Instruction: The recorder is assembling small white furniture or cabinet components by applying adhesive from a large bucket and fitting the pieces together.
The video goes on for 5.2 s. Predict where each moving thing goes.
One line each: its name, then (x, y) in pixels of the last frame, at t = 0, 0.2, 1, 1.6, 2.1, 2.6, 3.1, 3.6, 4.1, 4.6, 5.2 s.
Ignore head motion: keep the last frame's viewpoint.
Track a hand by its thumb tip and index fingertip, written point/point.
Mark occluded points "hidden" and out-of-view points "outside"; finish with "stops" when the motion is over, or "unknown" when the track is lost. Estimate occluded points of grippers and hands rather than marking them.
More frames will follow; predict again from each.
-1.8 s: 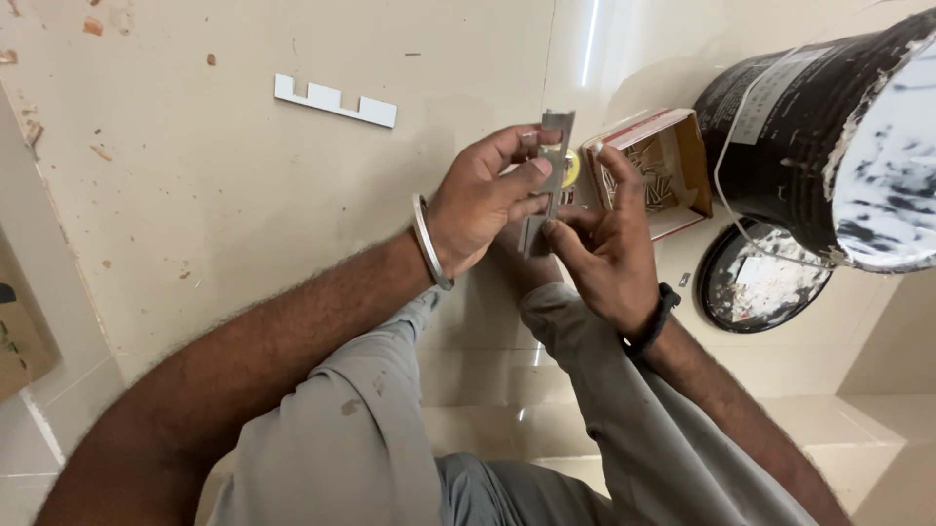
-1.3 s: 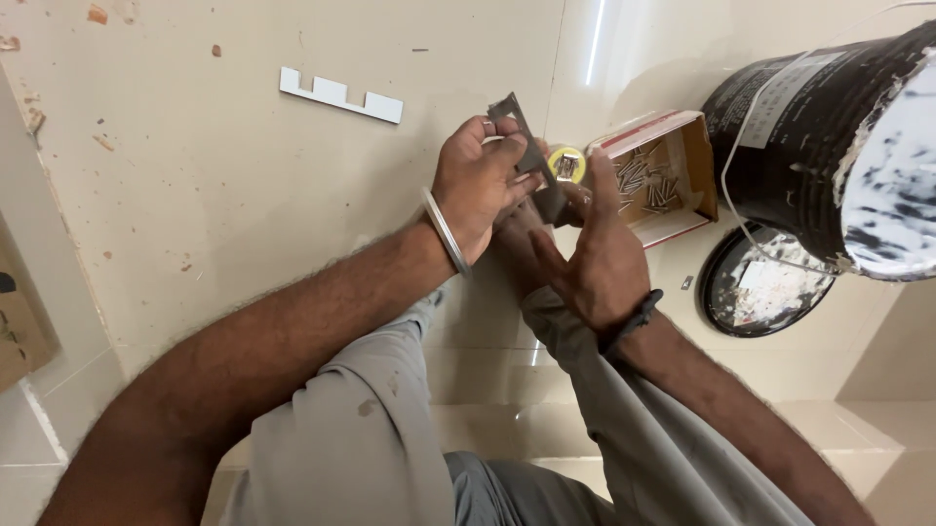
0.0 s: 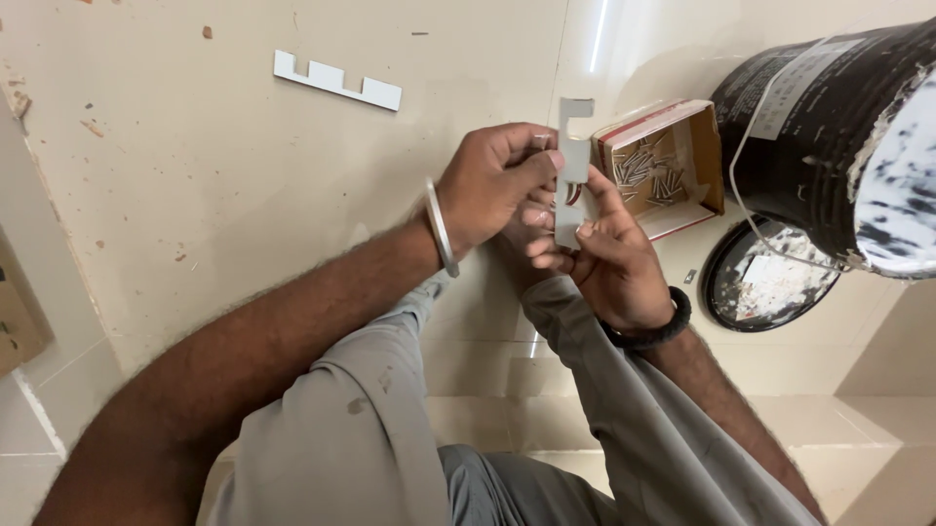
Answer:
white notched laminate strip: (572, 172) (555, 165) (586, 240) (585, 244) (580, 235) (579, 240) (582, 239) (585, 242) (584, 235) (583, 211) (561, 166)
left hand: (558, 157)/(571, 153) (546, 148)/(559, 147) (570, 222)/(603, 216) (583, 231)/(595, 239) (574, 221)/(594, 226) (572, 225)/(593, 227) (574, 223)/(596, 230) (580, 225)/(605, 234) (577, 219)/(600, 224) (573, 196)/(601, 202) (548, 152)/(576, 154)
right hand: (585, 224)/(577, 163) (604, 226)/(589, 165) (853, 158)/(851, 112) (820, 138)/(815, 106) (899, 173)/(884, 161) outside (656, 240)/(655, 174) (653, 239)/(658, 170) (649, 260)/(636, 211) (643, 283)/(617, 241) (624, 287)/(603, 244)

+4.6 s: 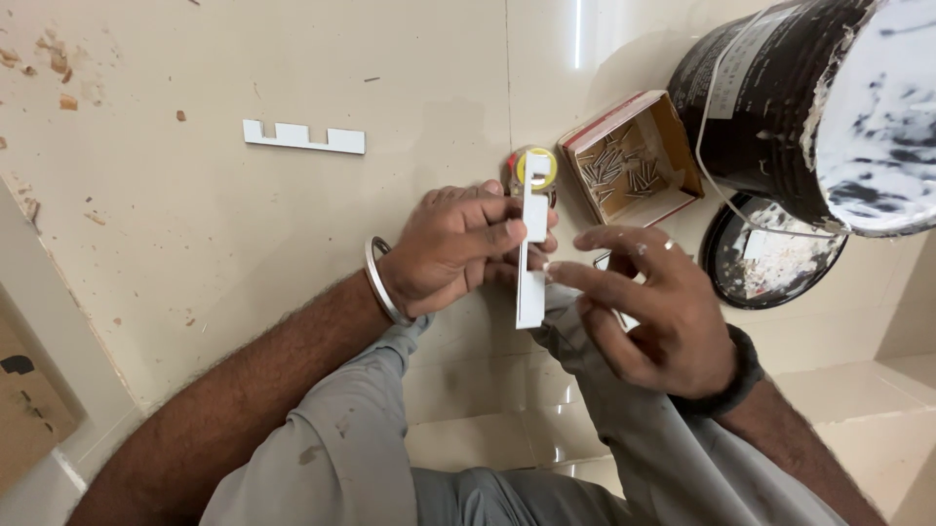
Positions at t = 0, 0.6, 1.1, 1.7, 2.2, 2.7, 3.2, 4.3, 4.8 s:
white notched laminate strip: (532, 237) (505, 195) (495, 184) (500, 190) (523, 208) (522, 209) (522, 218) stops
white notched laminate strip: (624, 288) (624, 288) (624, 288) (629, 280) (643, 242) (527, 202) (531, 208) (531, 203) (539, 201)
left hand: (516, 226)/(551, 223) (487, 185)/(520, 180) (475, 181)/(500, 171) (485, 188)/(510, 173) (512, 216)/(536, 192) (514, 219)/(539, 191) (523, 226)/(544, 202) (518, 221)/(541, 204) (512, 216)/(538, 199)
right hand: (599, 301)/(561, 266) (582, 307)/(548, 270) (575, 265)/(586, 242) (598, 289)/(630, 262) (645, 278)/(691, 225) (542, 257)/(589, 163) (538, 255)/(581, 159) (535, 252)/(585, 161) (536, 247)/(589, 160)

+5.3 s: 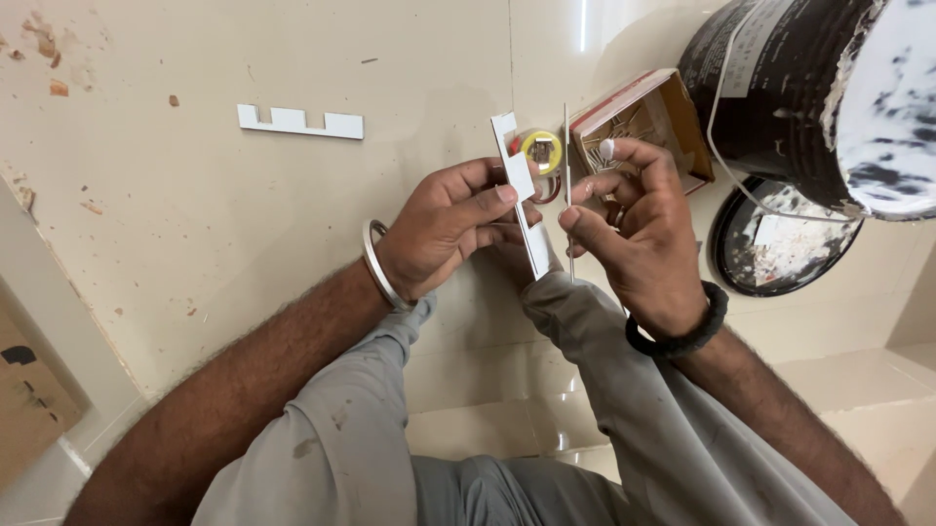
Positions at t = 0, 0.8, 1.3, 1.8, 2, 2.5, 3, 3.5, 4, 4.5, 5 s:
white notched laminate strip: (519, 191) (526, 211) (526, 212) (526, 208) (527, 207) (527, 188) (524, 188) (524, 187) (521, 183) (523, 186) (520, 211)
white notched laminate strip: (567, 191) (540, 189) (534, 191) (534, 191) (533, 189) (519, 171) (521, 173) (522, 173) (523, 170) (523, 176) (523, 199)
left hand: (504, 188)/(531, 171) (515, 200)/(542, 191) (516, 203)/(541, 192) (518, 207)/(545, 184) (518, 207)/(545, 184) (504, 192)/(528, 150) (508, 196)/(533, 158) (509, 200)/(534, 158) (509, 187)/(531, 165) (517, 189)/(533, 172) (505, 195)/(527, 186)
right hand: (571, 215)/(605, 149) (537, 230)/(585, 143) (534, 235)/(578, 147) (534, 232)/(587, 143) (534, 227)/(585, 142) (567, 246)/(627, 160) (554, 248)/(604, 164) (553, 246)/(600, 161) (547, 253)/(586, 163) (546, 259)/(569, 173) outside

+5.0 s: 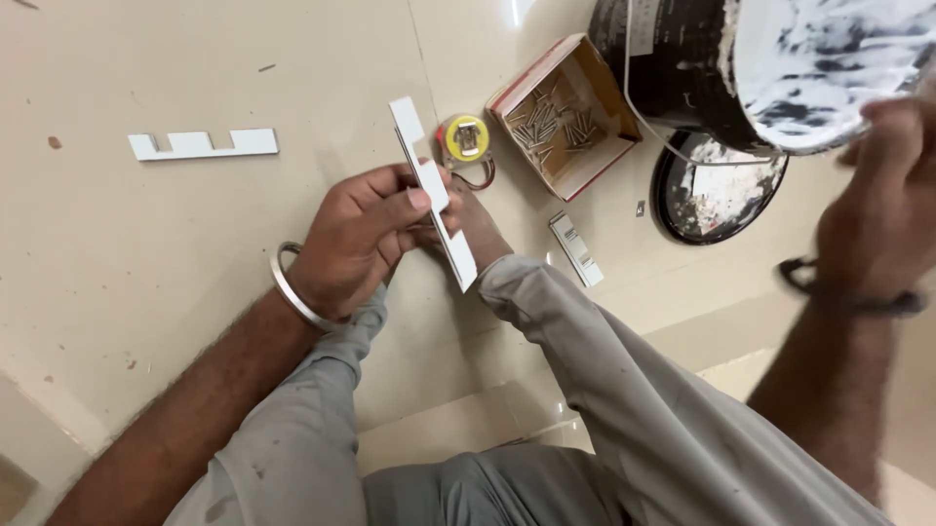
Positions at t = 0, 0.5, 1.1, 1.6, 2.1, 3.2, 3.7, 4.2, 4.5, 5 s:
white notched laminate strip: (434, 205) (455, 220) (452, 220) (454, 219) (448, 217) (453, 228) (439, 202) (408, 175) (426, 188) (446, 221)
white notched laminate strip: (434, 191) (457, 209) (452, 208) (456, 210) (450, 208) (456, 220) (440, 191) (406, 162) (425, 177) (447, 215)
left hand: (413, 191)/(439, 177) (438, 214)/(469, 198) (431, 211)/(462, 199) (434, 212)/(470, 206) (427, 207)/(463, 207) (432, 219)/(474, 216) (413, 191)/(452, 179) (380, 163)/(421, 144) (389, 176)/(434, 157) (426, 221)/(468, 213)
right hand: (886, 133)/(863, 130) (433, 163)/(412, 172) (416, 168)/(394, 176) (506, 252)/(471, 190) (505, 266)/(462, 205) (516, 227)/(472, 166) (518, 264)/(459, 231) (519, 274)/(457, 239) (677, 149)/(664, 120) (424, 210)/(417, 176)

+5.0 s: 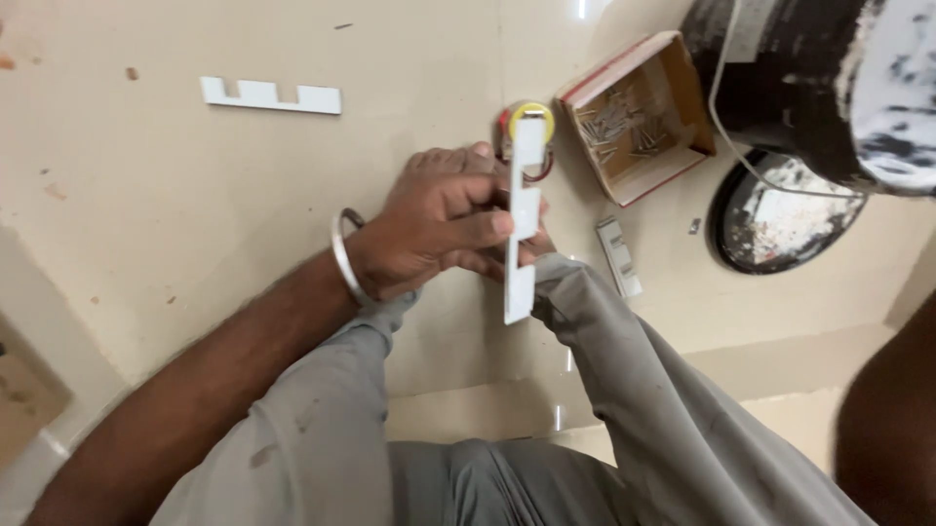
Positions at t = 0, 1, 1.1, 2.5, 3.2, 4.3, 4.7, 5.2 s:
white notched laminate strip: (521, 222) (505, 206) (517, 206) (496, 171) (499, 168) (522, 242) (523, 272) (513, 260)
white notched laminate strip: (524, 216) (506, 197) (518, 199) (495, 166) (500, 164) hidden hidden hidden
white notched laminate strip: (619, 257) (636, 258) (646, 216) (498, 161) (504, 161) (524, 242) (525, 272) (517, 257)
left hand: (506, 219)/(541, 216) (497, 201)/(527, 179) (506, 208)/(531, 187) (478, 172)/(508, 149) (489, 180)/(513, 154) (525, 256)/(524, 218) (521, 267)/(537, 270) (504, 262)/(527, 255)
right hand: (486, 206)/(482, 170) (625, 276)/(674, 246) (635, 251)/(690, 183) (541, 267)/(581, 164) (525, 258)/(553, 160) (539, 249)/(615, 142) (538, 270)/(614, 148) unknown

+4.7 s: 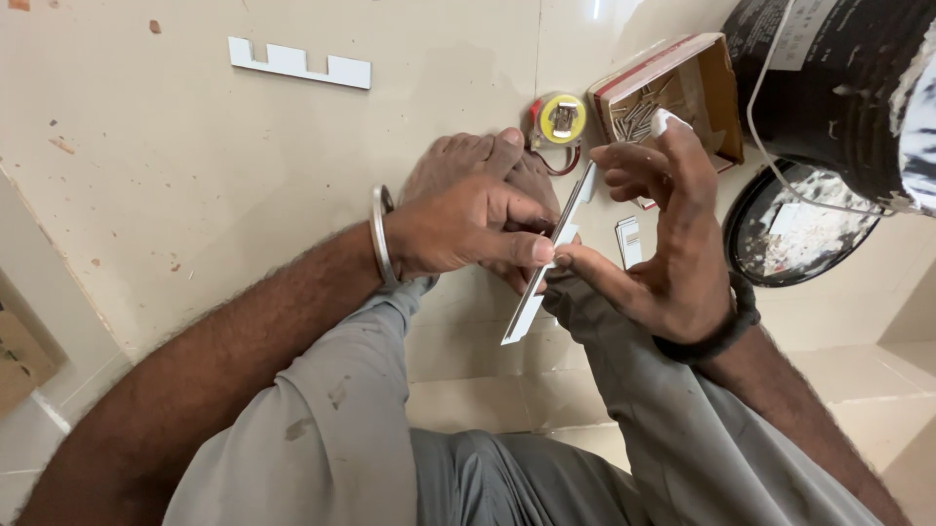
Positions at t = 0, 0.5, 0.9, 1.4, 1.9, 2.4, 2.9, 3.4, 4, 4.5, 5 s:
white notched laminate strip: (551, 251) (540, 239) (539, 224) (539, 224) (543, 229) (538, 226) (540, 203) (542, 207) (542, 231) (529, 177) (506, 153)
white notched laminate strip: (554, 251) (545, 236) (544, 221) (543, 220) (548, 225) (542, 221) (544, 201) (546, 202) (547, 227) (533, 173) (510, 148)
left hand: (551, 246)/(561, 253) (533, 240)/(553, 236) (530, 227)/(554, 218) (526, 221)/(555, 216) (527, 226)/(558, 224) (523, 221)/(553, 221) (526, 209)/(551, 206) (525, 204)/(560, 196) (534, 228)/(559, 234) (513, 184)/(546, 176) (487, 149)/(524, 148)

